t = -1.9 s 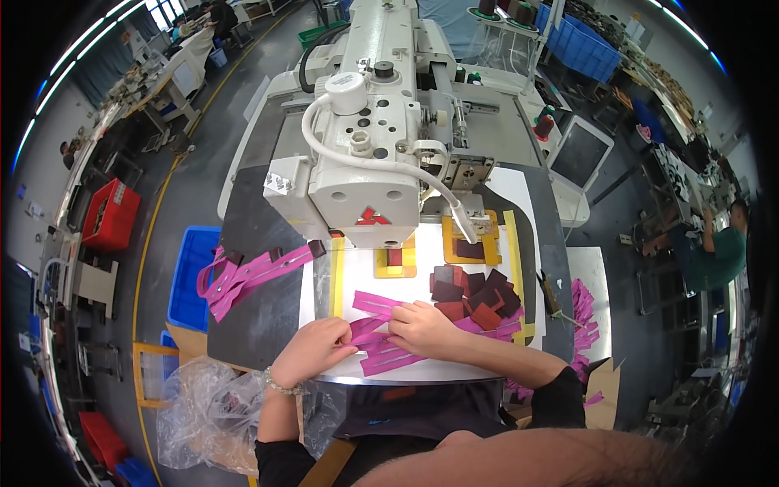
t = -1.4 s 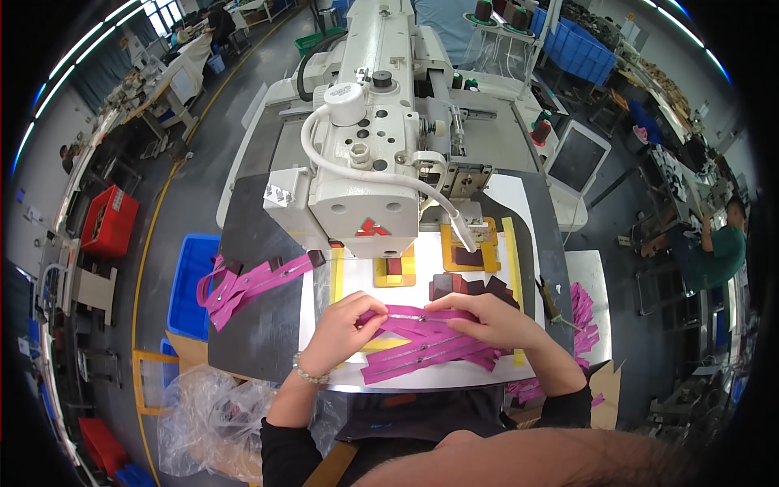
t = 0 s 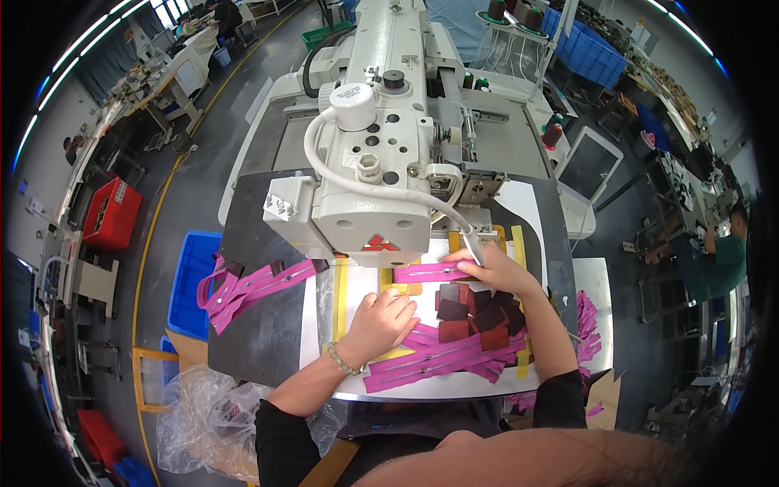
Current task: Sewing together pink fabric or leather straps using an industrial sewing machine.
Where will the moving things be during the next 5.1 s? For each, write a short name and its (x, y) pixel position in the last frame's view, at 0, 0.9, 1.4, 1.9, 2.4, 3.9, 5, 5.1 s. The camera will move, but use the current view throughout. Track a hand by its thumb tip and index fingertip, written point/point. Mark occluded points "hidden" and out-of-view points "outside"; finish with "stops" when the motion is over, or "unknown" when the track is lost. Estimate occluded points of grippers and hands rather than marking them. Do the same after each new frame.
pink zipper strip: (448, 270) (451, 270) (451, 270) (488, 268) (488, 263) (634, 334) (588, 415) (591, 419)
left hand: (415, 320)/(413, 304) (417, 326)/(418, 309) (420, 337)/(422, 328) (425, 329)/(416, 285) (427, 332)/(416, 290) (412, 339)/(416, 330) (401, 320)/(405, 313) (404, 320)/(408, 313)
right hand: (459, 264)/(447, 259) (457, 273)/(448, 261) (459, 273)/(448, 259) (435, 291)/(419, 278) (435, 294)/(417, 280) (627, 348)/(629, 342) (596, 422)/(599, 417) (593, 424)/(597, 420)

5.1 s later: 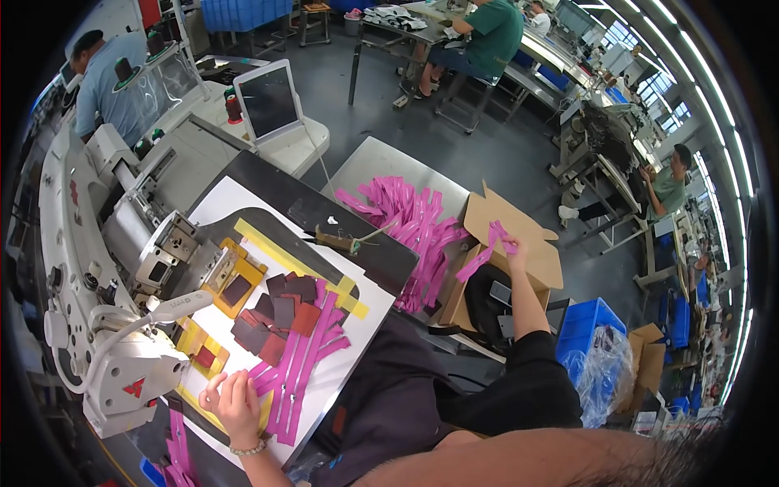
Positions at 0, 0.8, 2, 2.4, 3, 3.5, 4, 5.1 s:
pink zipper strip: (493, 243) (475, 252) (480, 235) stops
pink zipper strip: hidden hidden (290, 393) (290, 393) (292, 403) (248, 310) (235, 306) (231, 321)
pink zipper strip: hidden hidden (229, 410) (225, 404) (227, 389) stops
left hand: (247, 382)/(243, 375) (241, 387)/(236, 380) (237, 404)/(232, 400) (232, 405)/(227, 401) (226, 397)/(224, 395) (215, 393)/(213, 392) (216, 392)/(212, 392) (253, 384)/(246, 382)
right hand: (502, 241)/(501, 236) (482, 250)/(475, 244) (260, 393)/(247, 385) (260, 390)/(252, 381) (310, 392)/(297, 391) (244, 304)/(248, 305) (228, 304)/(235, 301) (229, 314)/(231, 315)

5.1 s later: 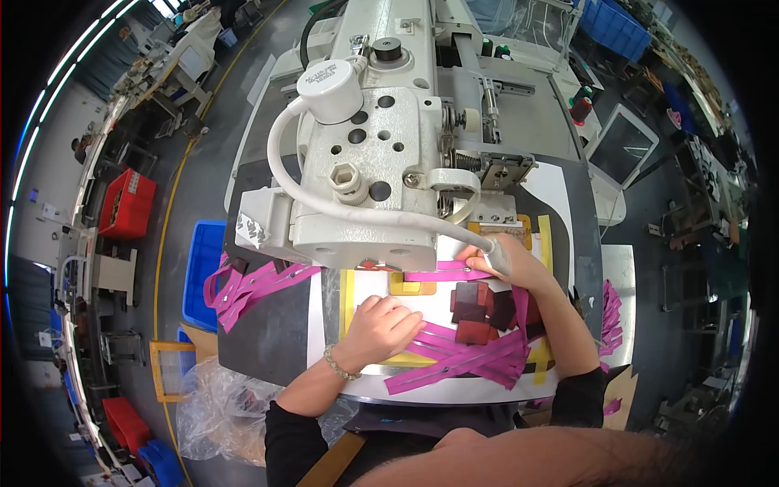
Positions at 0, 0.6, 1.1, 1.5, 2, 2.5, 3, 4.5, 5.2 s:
pink zipper strip: (465, 270) (466, 269) (446, 269) (448, 269) (450, 264) (454, 269) (458, 275) (471, 275) (678, 346)
left hand: (418, 326)/(417, 319) (439, 333)/(433, 287) (433, 331)/(430, 296) (433, 343)/(435, 331) (431, 344)/(436, 333) (429, 345)/(435, 336) (429, 344)/(434, 335) (432, 350)/(435, 341) (425, 348)/(432, 344)
right hand: (469, 264)/(465, 262) (471, 267)/(468, 264) (457, 284)/(444, 275) (456, 285)/(443, 280) (453, 287)/(435, 280) (456, 291)/(433, 283) (456, 261)/(447, 231) (489, 280)/(488, 259) (691, 360)/(691, 346)

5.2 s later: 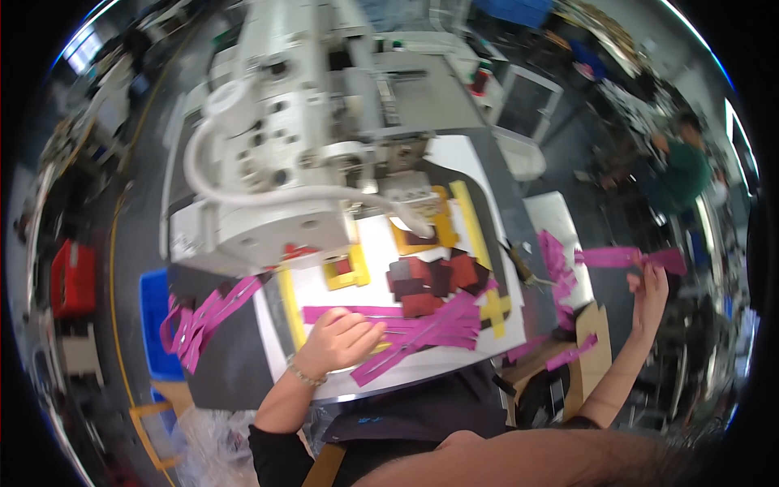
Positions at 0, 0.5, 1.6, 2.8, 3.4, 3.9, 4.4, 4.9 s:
pink zipper strip: (627, 258) (623, 334) (580, 342) (570, 358) hidden hidden hidden hidden
pink zipper strip: (416, 340) (416, 340) (416, 340) (404, 343) (400, 291) (407, 245) (413, 264) (386, 253)
left hand: (374, 335)/(379, 328) (353, 315)/(354, 308) (334, 306)/(334, 299) (319, 297)/(318, 290) (323, 293)/(320, 287) (375, 314)/(369, 291) (367, 304)/(354, 276) (370, 306)/(365, 286)
right hand: (645, 266)/(641, 254) (635, 328)/(636, 323) (569, 349)/(573, 346) (401, 359)/(390, 346) (402, 293)/(400, 288) (396, 242)/(393, 239) (404, 257)/(399, 253) (377, 248)/(378, 247)

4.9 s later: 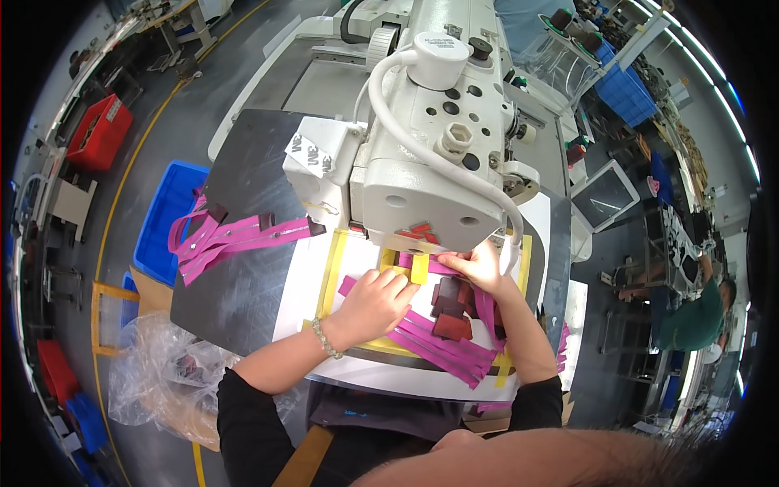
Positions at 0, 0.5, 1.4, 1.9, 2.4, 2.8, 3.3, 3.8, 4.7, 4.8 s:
pink zipper strip: (443, 265) (440, 268) (486, 310) (488, 316) (487, 313) (486, 316) (489, 317) (490, 325) stops
left hand: (408, 306)/(413, 286) (409, 318)/(417, 297) (409, 323)/(411, 303) (410, 326)/(412, 304) (409, 323)/(413, 302) stops
right hand: (440, 257)/(440, 257) (445, 255)/(444, 254) (450, 260)/(444, 256) (443, 265)/(437, 265) (449, 261)/(440, 260) (452, 271)/(441, 264) (446, 273)/(435, 263) stops

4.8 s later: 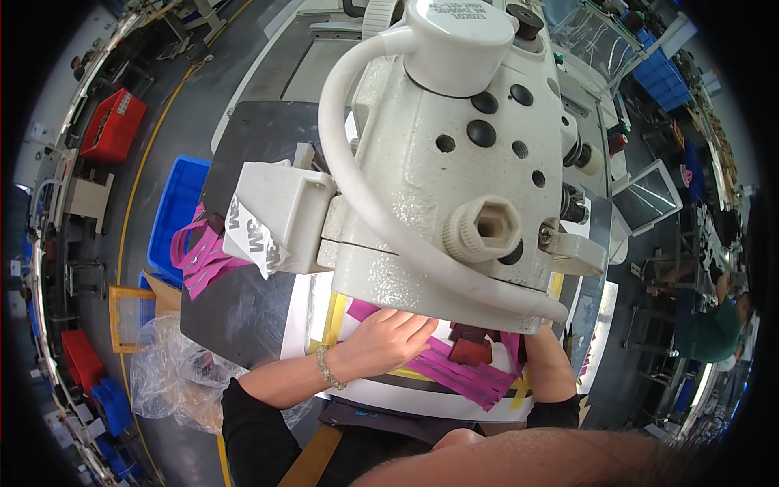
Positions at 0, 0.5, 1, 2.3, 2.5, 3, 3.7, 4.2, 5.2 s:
pink zipper strip: (511, 346) (511, 346) hidden hidden hidden hidden hidden hidden (496, 290)
left hand: (423, 339)/(431, 319) (426, 340)/(432, 318) (428, 352)/(437, 313) (423, 349)/(428, 321) (425, 350)/(432, 319) (427, 349)/(432, 317) (426, 333)/(426, 315) (398, 300)/(405, 289) (402, 301)/(418, 277)
right hand: (466, 282)/(458, 274) (465, 282)/(457, 274) (465, 301)/(461, 287) (462, 314)/(452, 289) (464, 311)/(453, 287) (459, 313)/(450, 291) (458, 309)/(453, 297) (458, 300)/(443, 293) (456, 307)/(444, 290)

